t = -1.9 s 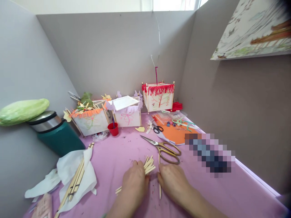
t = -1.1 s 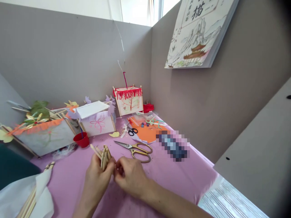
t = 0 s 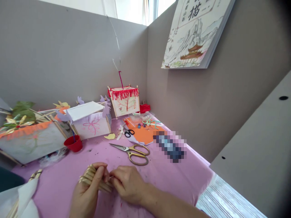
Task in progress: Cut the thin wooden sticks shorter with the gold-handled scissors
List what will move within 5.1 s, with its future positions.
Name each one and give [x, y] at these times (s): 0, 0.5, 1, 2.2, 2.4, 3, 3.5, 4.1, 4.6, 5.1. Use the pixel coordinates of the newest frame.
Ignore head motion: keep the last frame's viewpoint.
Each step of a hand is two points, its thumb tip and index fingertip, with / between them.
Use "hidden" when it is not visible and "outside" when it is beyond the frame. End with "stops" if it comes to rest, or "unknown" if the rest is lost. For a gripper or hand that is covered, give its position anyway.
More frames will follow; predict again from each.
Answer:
gold-handled scissors: [129, 151] [128, 150] [128, 150] [127, 154] [126, 158] [125, 160] [125, 160] [124, 162] [125, 157] [125, 160]
bunch of thin wooden sticks: [95, 180] [98, 175] [104, 182] [100, 196] stops
thin wooden stick: hidden hidden hidden [95, 172] [93, 172] [91, 175] [92, 175] [90, 176] [89, 177] [85, 179]
thin wooden stick: hidden hidden hidden hidden [88, 177] [87, 181] [88, 182] [86, 183] [83, 195] hidden
left hand: [104, 168]/[105, 167] [107, 170]/[107, 169] [111, 180]/[110, 176] [98, 163]/[98, 171] [97, 163]/[93, 170] [95, 164]/[97, 160] [96, 165]/[97, 159] [96, 165]/[98, 160] [94, 164]/[98, 161] [93, 164]/[99, 164]
right hand: [114, 180]/[110, 180] [132, 153]/[131, 150] [137, 157]/[131, 151] [124, 167]/[124, 152] [124, 170]/[123, 155] [126, 167]/[123, 156] [126, 166]/[123, 155] [122, 169]/[122, 160] stops

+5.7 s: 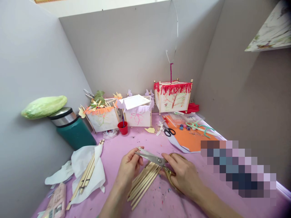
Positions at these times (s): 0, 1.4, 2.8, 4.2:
left hand: [142, 151]/[144, 151] [143, 153]/[142, 162] stops

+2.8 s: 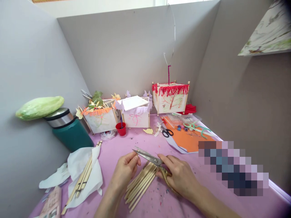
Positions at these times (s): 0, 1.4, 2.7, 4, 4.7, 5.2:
gold-handled scissors: [159, 162] [158, 162] [162, 157] [159, 158] [157, 162] [158, 162]
left hand: [140, 156]/[140, 165] [139, 153]/[139, 163] [138, 153]/[140, 154] [137, 151]/[137, 145] [138, 152]/[137, 160] [137, 152]/[136, 162]
right hand: [158, 173]/[158, 156] [156, 173]/[158, 158] [162, 166]/[164, 162] [168, 167]/[159, 154] [159, 177]/[157, 158] [162, 172]/[158, 159]

